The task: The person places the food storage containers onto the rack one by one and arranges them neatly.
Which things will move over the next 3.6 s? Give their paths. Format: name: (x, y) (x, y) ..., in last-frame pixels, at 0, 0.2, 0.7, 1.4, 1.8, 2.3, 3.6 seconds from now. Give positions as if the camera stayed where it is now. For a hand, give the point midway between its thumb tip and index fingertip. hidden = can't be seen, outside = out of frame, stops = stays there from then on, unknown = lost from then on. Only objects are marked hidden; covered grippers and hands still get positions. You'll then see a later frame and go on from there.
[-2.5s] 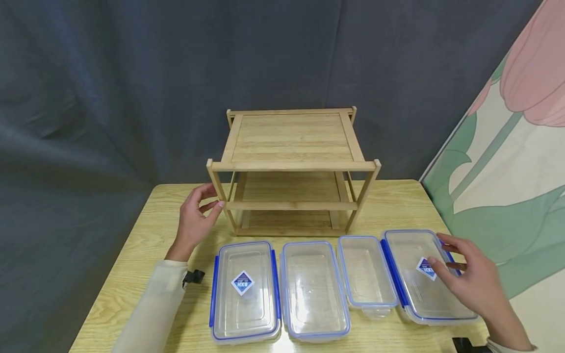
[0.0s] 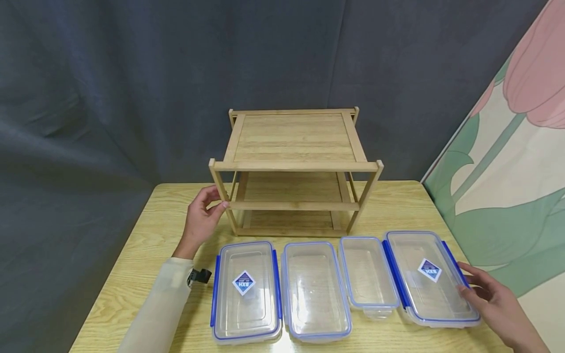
large clear container with dark blue clips and label: (430, 277) (431, 278) (434, 275) (438, 263) (443, 253) (453, 238) (472, 184)
right hand: (464, 274) (465, 275) (469, 274) (473, 260) (479, 250) (494, 234) (530, 173)

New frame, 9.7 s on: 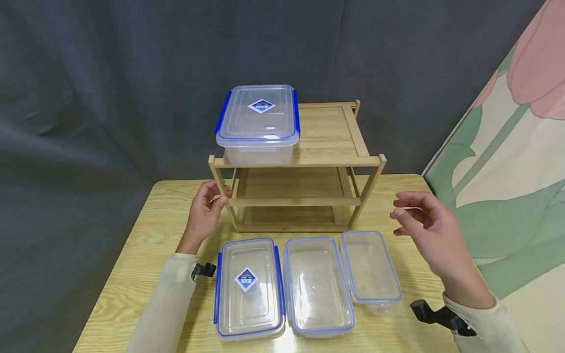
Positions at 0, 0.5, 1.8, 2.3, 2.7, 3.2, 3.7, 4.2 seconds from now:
small clear container with light blue rim: (371, 269) (371, 269) (371, 269) (372, 270) (372, 269) (373, 269) (375, 267) (380, 262)
right hand: (400, 206) (404, 228) (400, 269) (397, 271) (397, 270) (399, 270) (403, 269) (409, 265)

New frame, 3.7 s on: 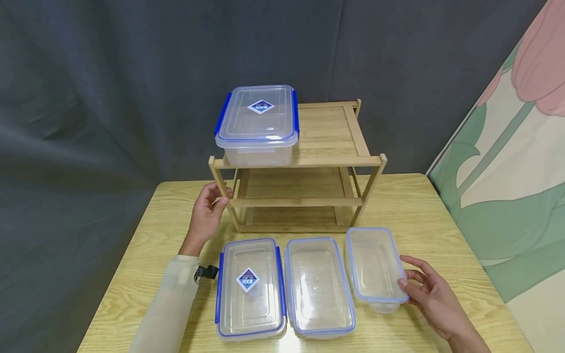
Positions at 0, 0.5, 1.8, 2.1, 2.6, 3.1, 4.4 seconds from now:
small clear container with light blue rim: (376, 268) (380, 263) (404, 231) (405, 220) (407, 188) (387, 156) (338, 118)
right hand: (405, 270) (411, 266) (445, 236) (450, 225) (453, 194) (433, 158) (374, 115)

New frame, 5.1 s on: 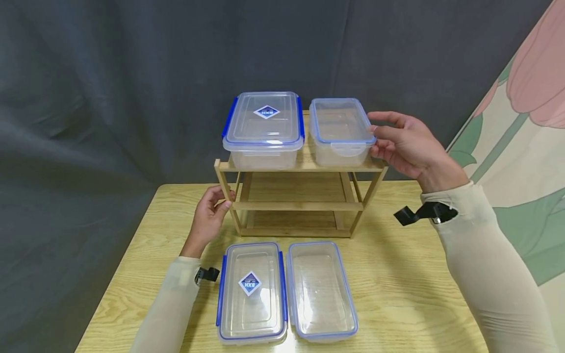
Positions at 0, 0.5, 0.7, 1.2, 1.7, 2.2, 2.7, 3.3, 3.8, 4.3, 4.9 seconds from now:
right hand: (374, 121) (376, 121) (379, 121) (395, 129) (403, 157) (395, 197) (378, 227) (370, 248) (361, 268) (356, 282) (352, 285)

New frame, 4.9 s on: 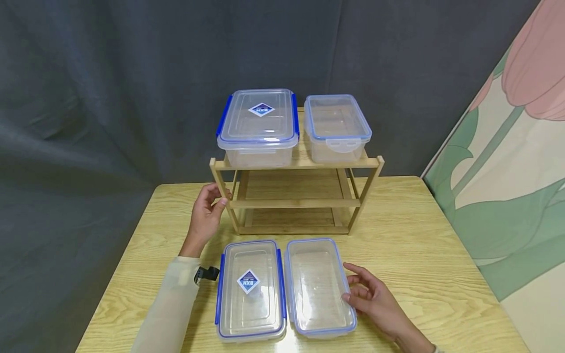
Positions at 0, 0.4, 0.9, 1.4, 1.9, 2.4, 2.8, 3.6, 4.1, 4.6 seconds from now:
medium clear container with light blue rim: (320, 287) (320, 288) (322, 288) (325, 284) (328, 276) (325, 267) (324, 258) (321, 237) (318, 223) (302, 211)
right hand: (350, 281) (351, 281) (354, 280) (358, 276) (362, 268) (361, 259) (361, 250) (359, 230) (356, 216) (340, 205)

